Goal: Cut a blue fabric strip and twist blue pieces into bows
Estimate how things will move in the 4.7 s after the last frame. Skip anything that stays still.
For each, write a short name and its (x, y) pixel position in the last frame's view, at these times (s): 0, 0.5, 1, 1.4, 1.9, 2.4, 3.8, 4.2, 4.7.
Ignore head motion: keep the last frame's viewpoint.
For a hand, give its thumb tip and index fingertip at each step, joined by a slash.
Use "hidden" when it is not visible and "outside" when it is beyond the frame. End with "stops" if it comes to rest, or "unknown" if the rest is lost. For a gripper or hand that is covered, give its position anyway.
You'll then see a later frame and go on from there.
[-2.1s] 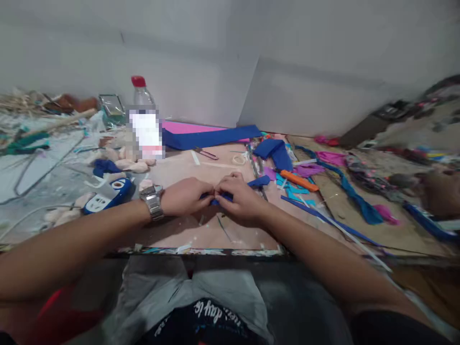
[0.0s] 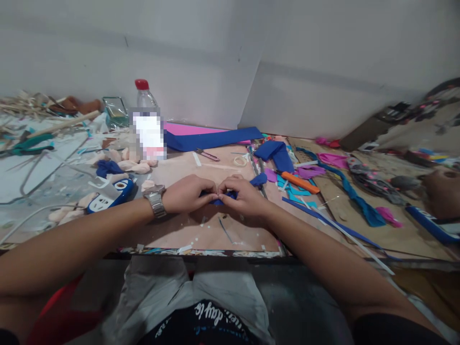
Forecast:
blue fabric strip: (216, 199) (213, 202) (211, 203) (211, 203) (210, 200) (211, 201) (222, 164) (218, 156) (213, 161)
left hand: (220, 197)/(214, 201) (214, 207)/(211, 213) (209, 218)/(212, 221) (211, 212)/(212, 217) (211, 209)/(212, 213) (220, 199)/(212, 209) (201, 165)/(199, 156) (188, 148)/(183, 144) (177, 147)/(176, 140)
right hand: (219, 196)/(219, 198) (219, 199)/(219, 201) (216, 199)/(218, 201) (214, 201)/(215, 202) (216, 197)/(214, 197) (216, 197)/(212, 197) (247, 161)/(246, 167) (250, 158)/(251, 165) (245, 162)/(245, 167)

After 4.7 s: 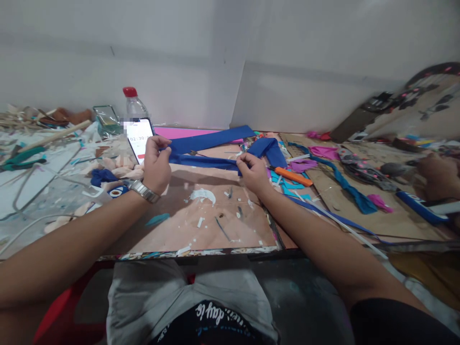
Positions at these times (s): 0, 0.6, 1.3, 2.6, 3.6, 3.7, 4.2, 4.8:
blue fabric strip: (206, 162) (208, 195) (209, 197) (213, 196) (212, 194) (212, 196) (208, 197) (209, 199)
left hand: (170, 150)/(168, 144) (199, 206)/(208, 205) (205, 207)/(210, 205) (217, 196)/(210, 208) (212, 195)/(204, 202) (214, 197)/(208, 205) (210, 201)/(209, 208) (217, 202)/(213, 209)
right hand: (237, 160)/(238, 166) (218, 185)/(218, 189) (216, 189)/(217, 191) (212, 195)/(212, 195) (213, 194)/(214, 194) (212, 194)/(213, 194) (211, 195)/(208, 196) (212, 195)/(210, 197)

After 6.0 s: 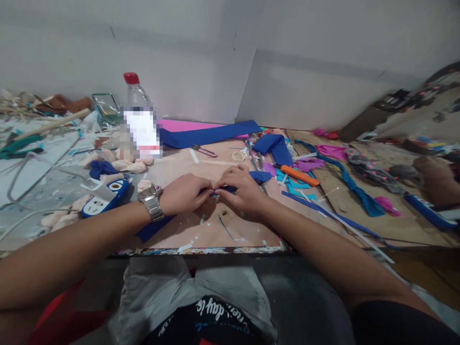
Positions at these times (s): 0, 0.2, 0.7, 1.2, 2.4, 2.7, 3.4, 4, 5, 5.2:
blue fabric strip: (217, 191) (225, 189) (222, 189) (223, 189) (223, 190) (227, 187) (226, 185) stops

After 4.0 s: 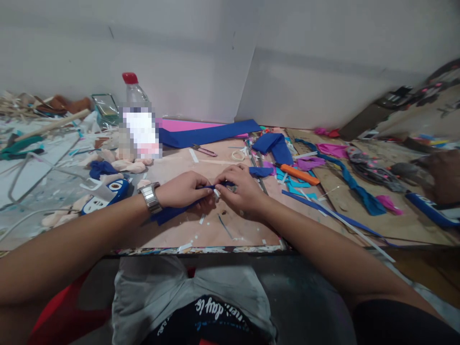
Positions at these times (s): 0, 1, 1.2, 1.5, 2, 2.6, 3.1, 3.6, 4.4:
blue fabric strip: (226, 185) (227, 184) (227, 182) (227, 182) (227, 181) (229, 188) (248, 160) stops
left hand: (216, 192)/(215, 201) (214, 187)/(209, 193) (214, 187)/(212, 190) (213, 185)/(211, 191) (216, 188)/(210, 197) (218, 184)/(213, 198) (215, 185)/(211, 191) (213, 187)/(208, 191) (212, 188)/(206, 197)

